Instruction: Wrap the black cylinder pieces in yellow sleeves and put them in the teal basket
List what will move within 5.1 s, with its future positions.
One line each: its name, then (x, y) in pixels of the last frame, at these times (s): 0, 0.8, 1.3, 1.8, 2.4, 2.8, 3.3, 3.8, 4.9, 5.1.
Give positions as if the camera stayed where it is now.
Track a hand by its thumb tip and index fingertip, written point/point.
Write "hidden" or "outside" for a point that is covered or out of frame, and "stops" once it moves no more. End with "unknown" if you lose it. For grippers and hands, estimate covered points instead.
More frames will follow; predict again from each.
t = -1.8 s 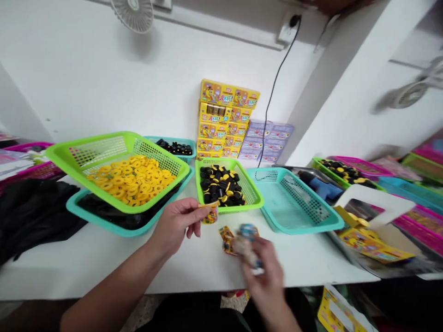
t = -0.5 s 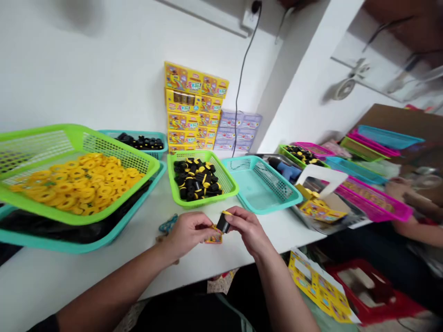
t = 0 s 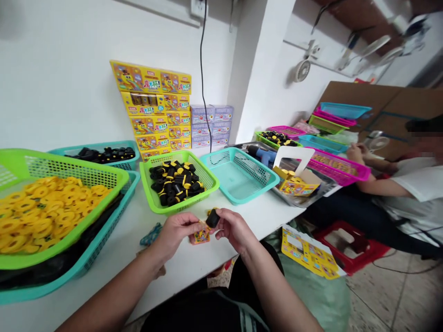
yellow printed sleeve: (202, 226) (199, 230) (198, 230) (198, 229) (199, 229) (199, 230) (195, 222) (196, 224) (200, 236) (199, 238)
black cylinder with yellow cap: (213, 218) (205, 219) (202, 219) (204, 218) (205, 217) (207, 218) (210, 224) (207, 235) (205, 224) (204, 225)
left hand: (205, 224)/(202, 228) (200, 221)/(199, 228) (199, 221)/(199, 225) (199, 222)/(198, 225) (198, 220)/(202, 222) (198, 218)/(203, 226) (195, 216)/(197, 224) (201, 221)/(200, 234) (205, 233)/(203, 236) (204, 231)/(204, 234)
right hand: (216, 210)/(215, 219) (203, 213)/(207, 218) (198, 214)/(205, 217) (199, 213)/(206, 217) (202, 210)/(208, 214) (205, 210)/(210, 216) (208, 217)/(209, 221) (204, 232)/(209, 229) (205, 217)/(208, 221) (203, 219)/(207, 222)

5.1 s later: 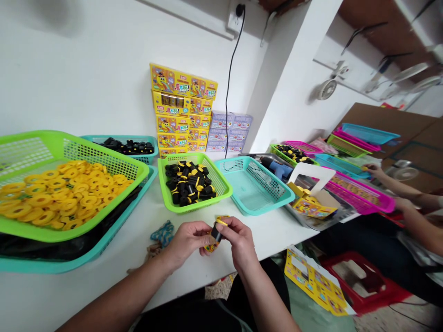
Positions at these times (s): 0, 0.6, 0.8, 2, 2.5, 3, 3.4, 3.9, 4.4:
yellow printed sleeve: (211, 243) (209, 243) (211, 244) (207, 232) (209, 244) (205, 243) (203, 241) (208, 233) (210, 228)
left hand: (218, 237)/(216, 240) (211, 229)/(212, 235) (214, 233)/(214, 234) (211, 225)/(207, 232) (215, 231)/(215, 231) (210, 228)/(208, 230) (210, 225)/(207, 229) (211, 226)/(204, 229) (207, 218)/(212, 226)

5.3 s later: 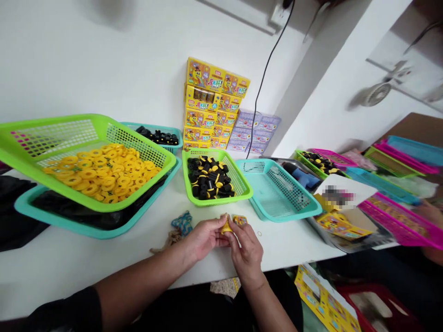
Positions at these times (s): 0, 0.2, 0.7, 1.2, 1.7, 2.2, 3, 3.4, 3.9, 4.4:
yellow printed sleeve: (226, 224) (224, 222) (225, 229) (266, 204) (262, 203) stops
black cylinder with yellow cap: (226, 227) (224, 225) (225, 229) (266, 204) (262, 203) stops
yellow printed sleeve: hidden hidden hidden (219, 226) (221, 229) (231, 222) (228, 227) (228, 232) (230, 234) (231, 235)
black cylinder with yellow cap: hidden hidden hidden hidden hidden hidden (241, 212) (243, 232) (244, 235) (248, 232)
left hand: (226, 216)/(230, 222) (227, 216)/(230, 222) (228, 216)/(224, 223) (220, 222)/(216, 225) (220, 233)/(217, 229) (227, 221)/(216, 231) (228, 230)/(218, 233) (228, 234)/(221, 235) (230, 237)/(224, 236) (236, 240)/(226, 236)
right hand: (230, 233)/(228, 219) (229, 233)/(227, 220) (226, 232)/(229, 222) (250, 212)/(251, 212) (228, 228)/(230, 230) (234, 209)/(235, 210) (240, 219)/(245, 212) (241, 241)/(241, 231) (244, 244)/(243, 232) (246, 239)/(247, 231)

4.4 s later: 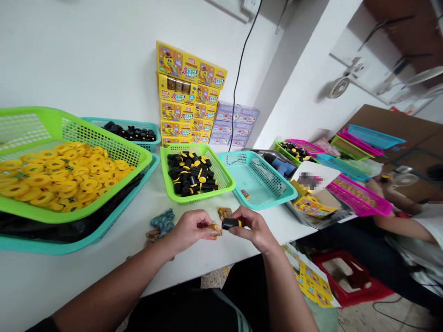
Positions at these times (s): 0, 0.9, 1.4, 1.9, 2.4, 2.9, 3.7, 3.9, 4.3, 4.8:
yellow printed sleeve: (215, 229) (217, 227) (217, 228) (213, 237) (206, 236) (204, 236) (206, 228) (205, 231) (210, 224) (208, 226)
black cylinder with yellow cap: (232, 223) (230, 226) (230, 228) (224, 231) (218, 226) (214, 226) (216, 216) (214, 219) (213, 218) (210, 221)
left hand: (220, 232)/(211, 231) (217, 229)/(212, 224) (218, 229)/(212, 223) (221, 235)/(216, 229) (218, 224)/(214, 225) (215, 221)/(210, 227) (213, 213)/(212, 220) (213, 212)/(210, 220) (212, 214)/(209, 220) (210, 213)/(205, 219)
right hand: (229, 231)/(231, 223) (230, 233)/(230, 223) (230, 236)/(229, 225) (222, 241)/(222, 229) (214, 237)/(218, 221) (214, 230)/(213, 220) (214, 222)/(213, 208) (210, 223)/(209, 211) (216, 215)/(213, 208) (213, 219)/(211, 212)

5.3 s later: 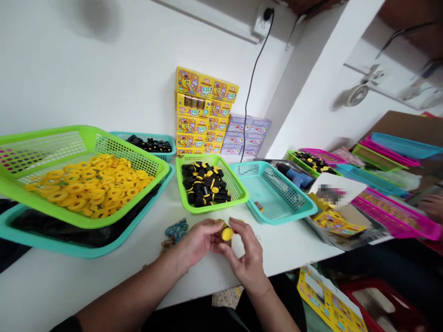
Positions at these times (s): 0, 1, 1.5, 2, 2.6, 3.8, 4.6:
yellow printed sleeve: (223, 231) (219, 230) (222, 225) (223, 228) (225, 227) (268, 213) (268, 213)
black cylinder with yellow cap: (226, 233) (221, 234) (223, 229) (223, 232) (226, 230) (268, 213) (268, 213)
yellow printed sleeve: hidden hidden hidden hidden hidden (216, 234) (225, 228)
left hand: (224, 222)/(225, 229) (223, 221)/(223, 228) (220, 222)/(224, 225) (222, 222)/(223, 228) (225, 224)/(226, 230) (221, 237)/(217, 235) (226, 234)/(223, 235)
right hand: (225, 240)/(227, 224) (226, 237)/(221, 225) (230, 237)/(225, 228) (228, 238)/(226, 227) (230, 238)/(228, 228) (247, 222)/(247, 221) (231, 232)/(231, 234)

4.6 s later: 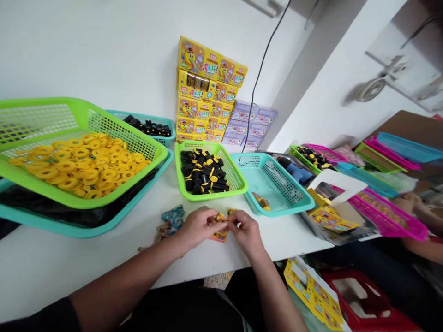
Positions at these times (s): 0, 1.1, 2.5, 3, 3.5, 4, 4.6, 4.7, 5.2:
yellow printed sleeve: (223, 218) (221, 216) (220, 229) (227, 226) (228, 232) (229, 235) (225, 241) stops
black cylinder with yellow cap: hidden (222, 178) (224, 248) (230, 244) (247, 238) (245, 239) (237, 236) (237, 236) (235, 233)
left hand: (224, 224)/(221, 224) (219, 209)/(211, 220) (230, 229)/(221, 234) (230, 229)/(222, 237) (231, 235)/(219, 236) (233, 246)/(222, 242) (234, 245)/(225, 243) (235, 244)/(226, 244) (232, 236)/(226, 238)
right hand: (228, 222)/(229, 224) (224, 183)/(217, 179) (224, 248)/(223, 242) (229, 246)/(231, 241) (253, 238)/(248, 233) (250, 235)/(242, 235) (239, 230)/(238, 234) (239, 228)/(237, 232) (236, 225)/(237, 233)

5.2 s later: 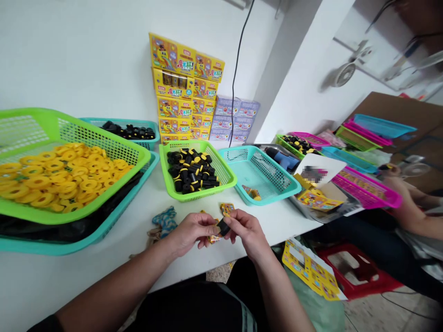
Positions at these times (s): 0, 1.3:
left hand: (222, 228)/(217, 231) (215, 211)/(216, 221)

